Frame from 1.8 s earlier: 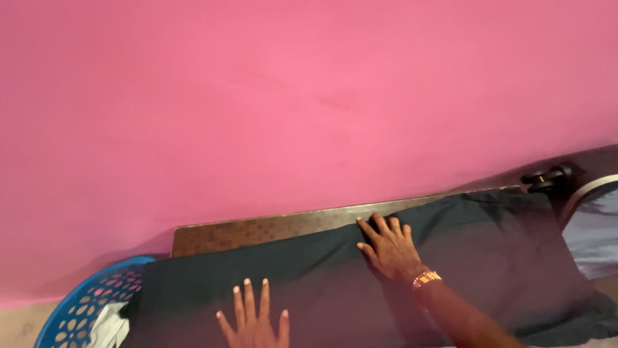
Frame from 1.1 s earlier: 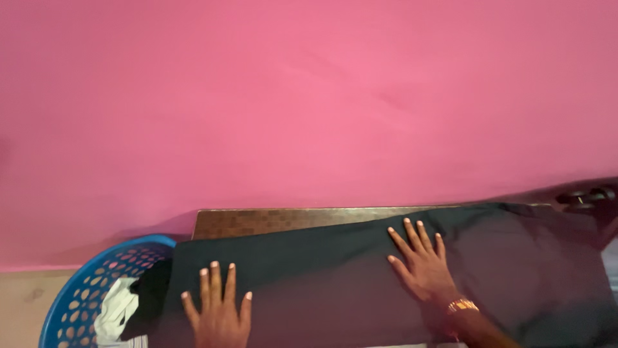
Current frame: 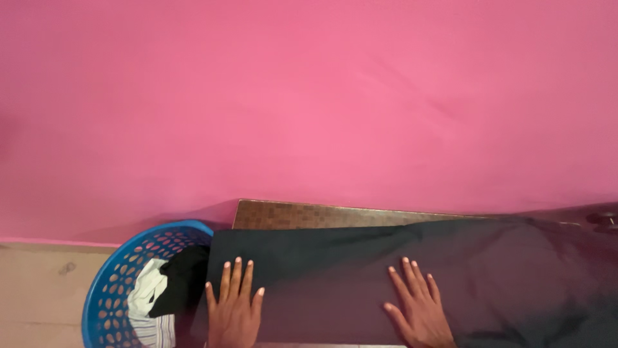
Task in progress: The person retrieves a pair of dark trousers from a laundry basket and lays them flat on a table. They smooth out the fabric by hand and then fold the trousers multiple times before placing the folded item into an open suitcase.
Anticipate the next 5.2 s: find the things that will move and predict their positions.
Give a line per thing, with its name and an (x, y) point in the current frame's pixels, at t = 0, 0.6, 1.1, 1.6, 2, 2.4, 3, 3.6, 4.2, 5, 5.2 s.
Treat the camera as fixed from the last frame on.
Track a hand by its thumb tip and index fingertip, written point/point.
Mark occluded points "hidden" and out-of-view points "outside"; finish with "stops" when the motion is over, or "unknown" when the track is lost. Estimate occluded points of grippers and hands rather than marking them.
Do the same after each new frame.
dark trousers: (406, 285) (417, 283) (415, 283) (393, 280) (397, 285) (440, 289) (459, 285) (453, 280) stops
left hand: (262, 289)/(249, 260) (243, 284)/(208, 266) (234, 283)/(210, 275) (232, 289)/(211, 278) (246, 286)/(226, 265) (347, 299)/(334, 263) (341, 303)/(325, 263) (340, 307)/(325, 267) (338, 305)/(325, 266) (338, 306)/(324, 266) (327, 286)/(317, 256)
right hand: (386, 304)/(394, 266) (490, 299)/(510, 269) (401, 277)/(415, 248) (325, 262)/(311, 250) (325, 250)/(302, 250) (367, 244)/(329, 255) (358, 256)/(369, 247) (365, 246)/(367, 238) (364, 250)/(365, 260) (345, 274)/(347, 250) (339, 292)/(344, 260)

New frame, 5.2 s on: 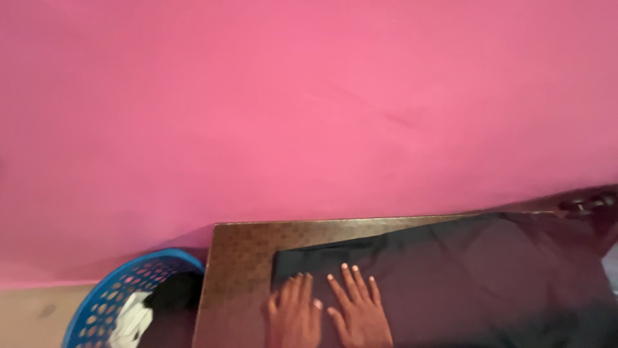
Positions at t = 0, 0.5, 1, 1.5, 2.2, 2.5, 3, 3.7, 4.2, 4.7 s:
dark trousers: (446, 287) (444, 283) (442, 280) (444, 288) (401, 278) (388, 280) (387, 280) (387, 277) (377, 277) (403, 281)
left hand: (318, 305)/(305, 274) (315, 292)/(298, 260) (323, 299)/(306, 264) (323, 294)/(305, 258) (292, 288)/(279, 258) (287, 290)/(275, 261) (286, 290)/(273, 258) (287, 288)/(267, 259) (277, 291)/(264, 265) (247, 293)/(230, 286)
right hand: (330, 310)/(333, 275) (328, 314)/(332, 277) (343, 287)/(352, 252) (430, 296)/(450, 268) (466, 305)/(492, 279) (569, 319)/outside (591, 332)/(597, 323) (573, 319)/(614, 305) (490, 302)/(511, 274) (316, 326)/(319, 284)

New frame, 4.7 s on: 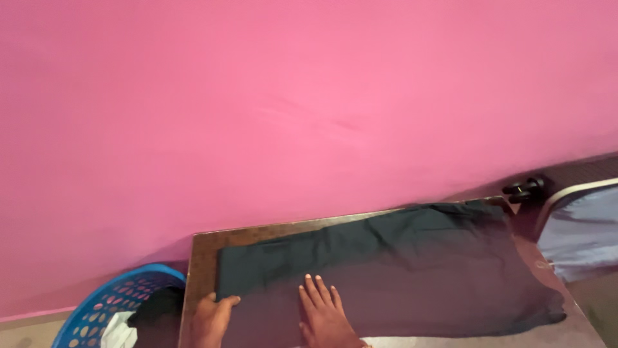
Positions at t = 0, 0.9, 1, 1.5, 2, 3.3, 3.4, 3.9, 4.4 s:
dark trousers: (381, 276) (399, 285) (400, 285) (405, 273) (405, 274) (394, 278) (396, 278) (379, 276) (367, 283)
left hand: (236, 299)/(219, 295) (399, 252)/(379, 232) (416, 253)/(395, 233) (340, 266)/(316, 252) (350, 272)/(323, 249) (338, 266)/(324, 239) (337, 267)/(323, 239) (317, 265)/(290, 243) (277, 280)/(256, 264)
right hand: (302, 324)/(302, 284) (393, 227)/(375, 230) (398, 233)/(401, 233) (390, 263)/(408, 250) (400, 265)/(396, 264) (373, 264)/(374, 237) (369, 264)/(372, 236) (375, 275)/(376, 245) (359, 280)/(363, 248)

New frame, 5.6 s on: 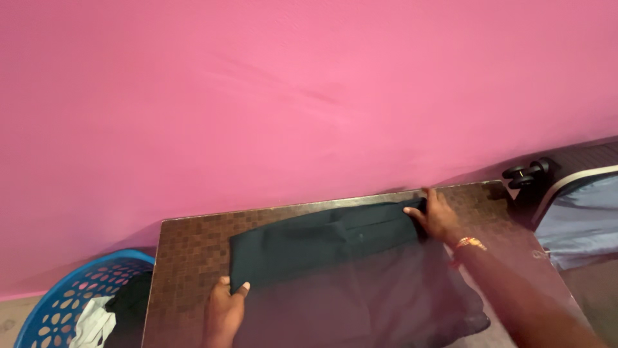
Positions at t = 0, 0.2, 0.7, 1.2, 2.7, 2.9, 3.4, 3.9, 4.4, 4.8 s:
dark trousers: (346, 280) (345, 278) (357, 277) (406, 270) (405, 276) (402, 273) (396, 275) (394, 275) (398, 272) (403, 269)
left hand: (245, 285)/(237, 285) (246, 283)/(236, 280) (289, 255)/(264, 231) (457, 238)/(422, 207) (333, 239)/(336, 234) (313, 210)/(328, 205) (333, 218)/(332, 217) (294, 214)/(303, 208) (408, 217)/(395, 217) (390, 237)/(389, 229)
right hand: (406, 208)/(424, 186) (388, 234)/(392, 209) (375, 248)/(372, 237) (469, 228)/(422, 240) (395, 304)/(393, 269) (394, 313)/(392, 274) (396, 319)/(392, 277) (395, 321)/(391, 279) (392, 324)/(391, 281) (418, 293)/(427, 263)

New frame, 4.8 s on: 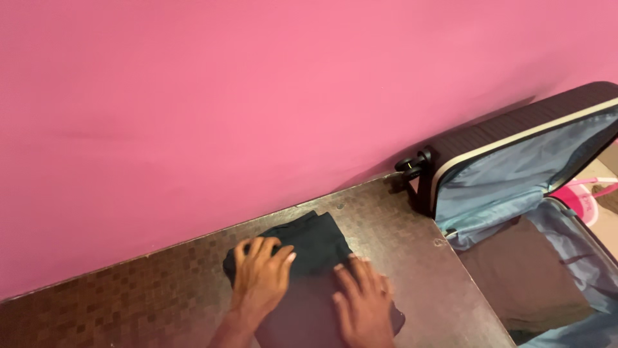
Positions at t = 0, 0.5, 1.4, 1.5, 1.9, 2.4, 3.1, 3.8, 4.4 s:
dark trousers: (309, 285) (299, 287) (301, 286) (299, 283) (304, 283) (296, 277) (295, 275) (289, 275) (285, 273)
left hand: (290, 257)/(291, 246) (219, 260)/(219, 253) (207, 240)/(211, 244) (196, 246)/(216, 222) (209, 238)/(218, 246) (281, 280)/(259, 253) (233, 250)/(236, 240) (218, 240)/(222, 235) (274, 261)/(251, 233)
right hand: (329, 304)/(334, 271) (344, 299)/(350, 262) (283, 334)/(280, 303) (291, 328)/(282, 302) (285, 332)/(279, 301) (288, 270)/(279, 243) (314, 275)/(317, 238) (310, 274)/(313, 237) (333, 288)/(343, 252)

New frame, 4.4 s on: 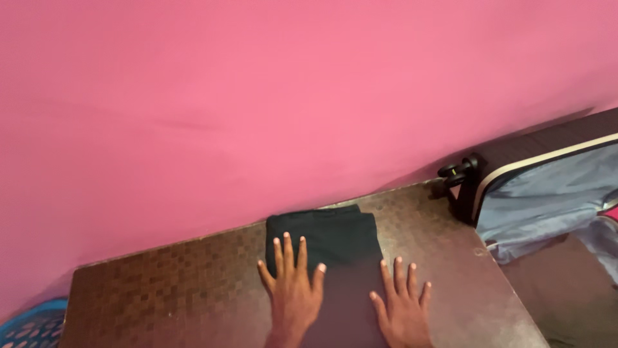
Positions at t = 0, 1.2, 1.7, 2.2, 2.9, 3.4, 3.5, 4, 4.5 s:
dark trousers: (328, 276) (323, 273) (339, 268) (317, 278) (288, 281) (290, 278) (291, 278) (315, 277) (428, 265)
left hand: (318, 263)/(298, 234) (323, 272)/(300, 244) (292, 257)/(276, 236) (266, 262)/(244, 252) (277, 282)/(265, 255) (266, 279)/(223, 284) (267, 280)/(257, 277) (266, 264)/(267, 255) (372, 256)/(355, 205)
right hand: (374, 295)/(385, 259) (355, 284)/(358, 274) (310, 288)/(296, 252) (307, 325)/(305, 289) (306, 278)/(302, 249) (315, 260)/(326, 248) (315, 260)/(320, 247) (354, 253)/(352, 234) (491, 259)/(478, 214)

